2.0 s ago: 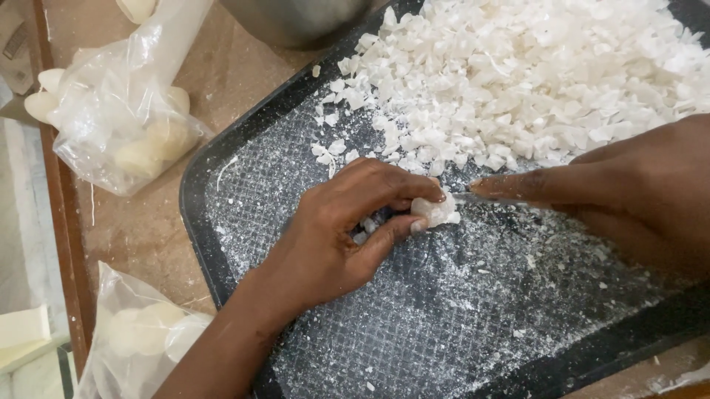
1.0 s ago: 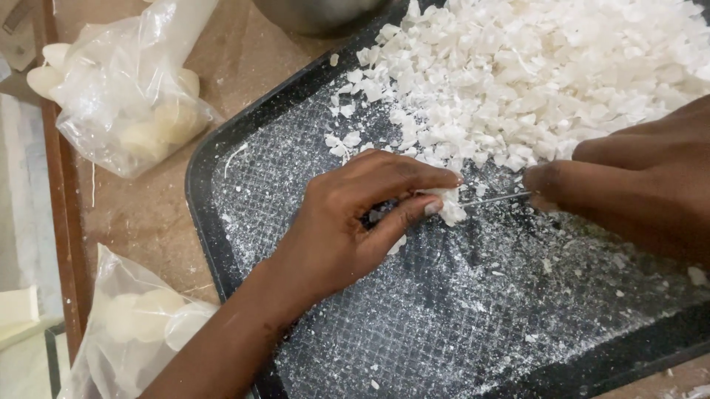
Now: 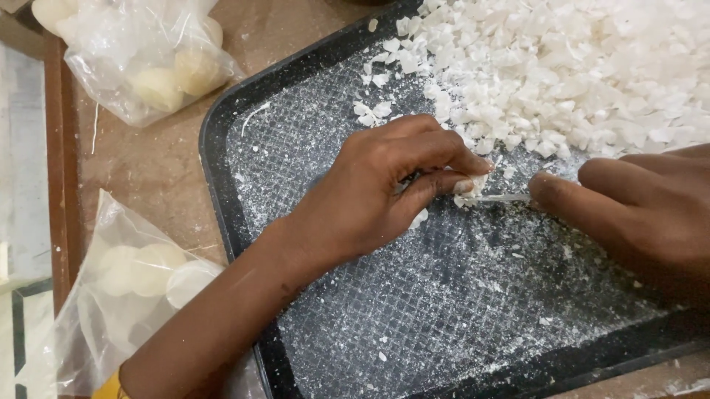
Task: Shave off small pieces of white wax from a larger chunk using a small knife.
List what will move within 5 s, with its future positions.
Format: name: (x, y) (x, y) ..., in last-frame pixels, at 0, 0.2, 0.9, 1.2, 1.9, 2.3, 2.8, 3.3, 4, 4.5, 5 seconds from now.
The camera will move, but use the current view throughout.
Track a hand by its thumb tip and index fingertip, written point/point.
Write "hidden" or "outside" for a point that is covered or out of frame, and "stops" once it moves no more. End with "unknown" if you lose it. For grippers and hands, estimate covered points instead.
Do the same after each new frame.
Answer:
small metal knife: (517, 197) (513, 197) (529, 184) (523, 187) (514, 189) (513, 205) (512, 225) (543, 179) (518, 194) (549, 206) (529, 208)
left hand: (466, 186)/(478, 173) (466, 188)/(478, 174) (465, 189)/(493, 160) (465, 184)/(496, 155) (466, 183)/(486, 160) (472, 185)/(485, 162) (462, 183)/(492, 149) (464, 185)/(488, 161) (463, 196)/(493, 168) stops
right hand: (587, 225)/(531, 183) (586, 230)/(526, 183) (601, 220)/(535, 177) (601, 215)/(526, 181) (599, 241)/(529, 183) (570, 217)/(510, 184) (599, 258)/(526, 224) (576, 226)/(565, 188) (584, 242)/(533, 183) (626, 233)/(574, 199) (590, 250)/(541, 194)

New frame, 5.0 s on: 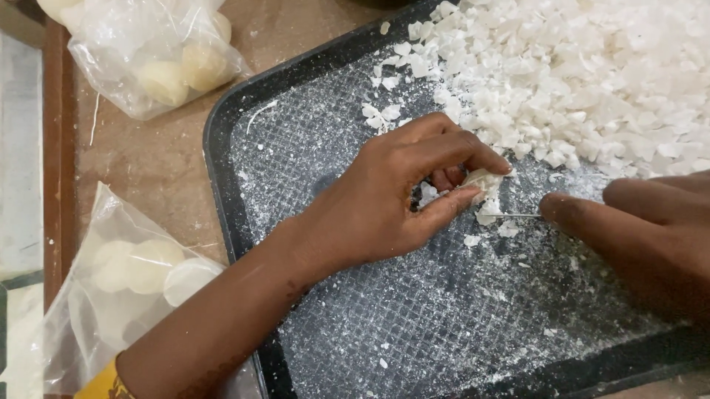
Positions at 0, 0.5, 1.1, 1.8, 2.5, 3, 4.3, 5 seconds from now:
small metal knife: (530, 216) (523, 215) (534, 214) (529, 197) (547, 189) (540, 192) (514, 194) (513, 185)
left hand: (481, 200)/(500, 174) (478, 195)/(497, 171) (477, 199)/(501, 174) (465, 197)/(503, 172) (467, 196)/(491, 171) (467, 192)/(477, 170) (452, 183)/(465, 174) (461, 189)/(466, 175)
right hand: (589, 259)/(542, 203) (571, 294)/(543, 206) (590, 259)/(545, 202) (594, 244)/(537, 185) (589, 245)/(578, 191) (593, 259)/(555, 187) (576, 255)/(537, 186) (603, 210)/(528, 177)

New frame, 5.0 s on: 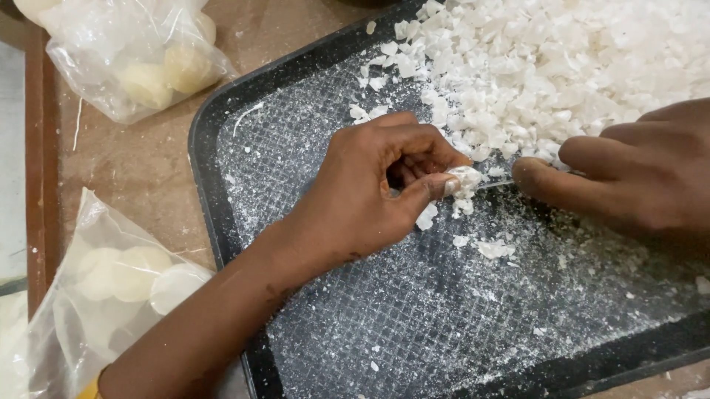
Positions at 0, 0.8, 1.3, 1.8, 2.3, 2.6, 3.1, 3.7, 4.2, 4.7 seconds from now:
small metal knife: (505, 183) (514, 185) (533, 187) (528, 189) (536, 199) (536, 191) (532, 198) (520, 199) (509, 203) (548, 190)
left hand: (450, 185)/(455, 172) (455, 191)/(468, 174) (452, 186)/(461, 164) (453, 193)/(478, 165) (464, 199)/(483, 163) (459, 197)/(487, 162) (473, 208)/(488, 172) (473, 191)/(476, 162) (482, 197)/(471, 175) (468, 189)/(491, 164)
right hand: (592, 207)/(519, 175) (596, 188)/(530, 170) (597, 222)/(540, 176) (596, 217)/(542, 177) (602, 223)/(535, 190) (606, 224)/(538, 188) (604, 233)/(538, 197) (573, 291)/(536, 190) (583, 237)/(523, 196) (587, 238)/(601, 173)

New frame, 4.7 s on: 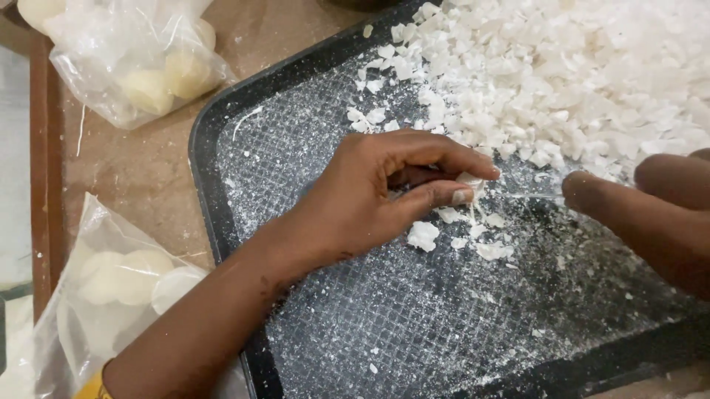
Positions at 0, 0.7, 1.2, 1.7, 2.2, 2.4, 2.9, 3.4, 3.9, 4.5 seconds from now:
small metal knife: (546, 196) (530, 189) (542, 197) (526, 198) (499, 203) (503, 199) (523, 214) (549, 201) (546, 194) (539, 191)
white wax chunk: (472, 185) (472, 191) (480, 191) (476, 196) (478, 197) (482, 195) (481, 196) (479, 192) stops
left hand: (466, 197)/(489, 172) (469, 198)/(485, 180) (470, 203)/(494, 178) (475, 209)/(495, 184) (479, 212)/(495, 188) (483, 213)/(498, 184) (475, 205)/(487, 176) (479, 201)/(487, 178) (472, 203)/(493, 174) (475, 204)/(495, 182)
right hand: (585, 245)/(599, 180) (602, 213)/(552, 182) (616, 236)/(548, 193) (605, 231)/(545, 196) (581, 235)/(518, 203) (580, 239)/(521, 196) (603, 236)/(539, 202) (632, 237)/(566, 198) (617, 227)/(551, 189) (619, 228)/(547, 180)

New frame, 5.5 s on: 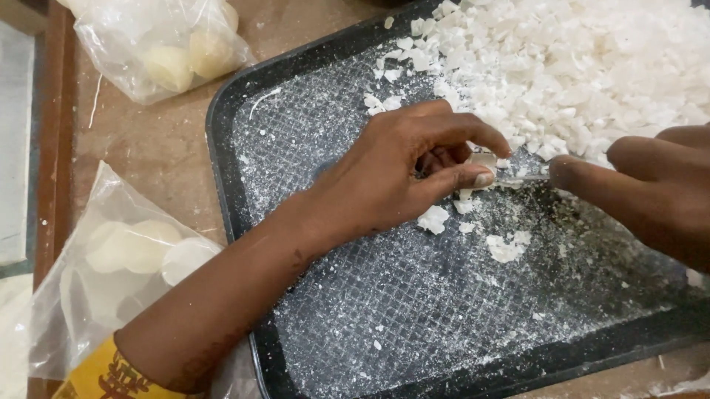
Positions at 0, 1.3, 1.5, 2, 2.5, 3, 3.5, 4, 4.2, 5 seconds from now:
small metal knife: (537, 180) (538, 180) (532, 181) (518, 178) (518, 173) (520, 168) (520, 170) (545, 196) (546, 177) (542, 201)
left hand: (490, 179)/(503, 154) (480, 180)/(477, 165) (478, 175)/(478, 160) (480, 171)/(474, 159) (484, 179)/(492, 152) (481, 179)/(491, 152) (480, 174)/(496, 149) (482, 179)/(489, 152) (482, 181)/(484, 153) (481, 184)/(486, 158)
right hand: (610, 196)/(551, 170) (606, 217)/(556, 170) (608, 226)/(553, 173) (589, 219)/(548, 171) (604, 190)/(539, 168) (608, 177)/(539, 161) (603, 178)/(538, 161) (610, 197)/(551, 185) (617, 191)/(559, 173) (593, 221)/(556, 194)

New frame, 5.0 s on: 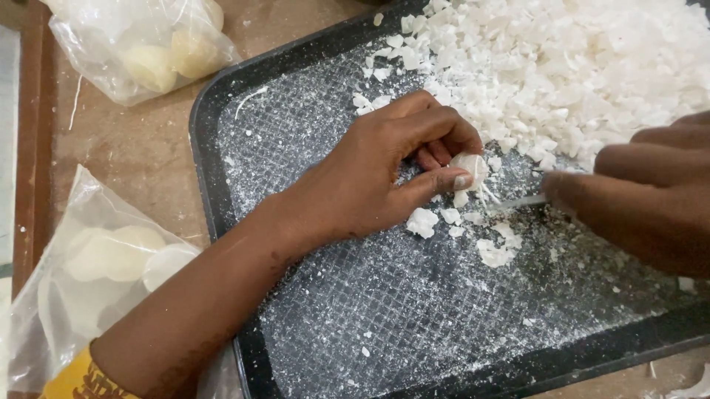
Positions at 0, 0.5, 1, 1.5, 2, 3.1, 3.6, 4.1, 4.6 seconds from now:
small metal knife: (530, 201) (518, 161) (515, 163) (506, 167) (499, 167) (502, 174) (504, 179) (513, 185) hidden
left hand: (467, 184)/(472, 158) (465, 190)/(488, 150) (465, 183)/(471, 159) (465, 182)/(473, 161) (465, 180)/(473, 157) (461, 180)/(494, 160) (458, 179)/(494, 158) (462, 180)/(495, 158) (462, 178)/(490, 152)
right hand: (581, 220)/(545, 193) (582, 183)/(540, 160) (596, 177)/(526, 165) (602, 194)/(529, 170) (601, 190)/(525, 171) (594, 176)/(518, 173) (591, 186)/(519, 172) (603, 208)/(532, 184) (598, 206)/(533, 173)

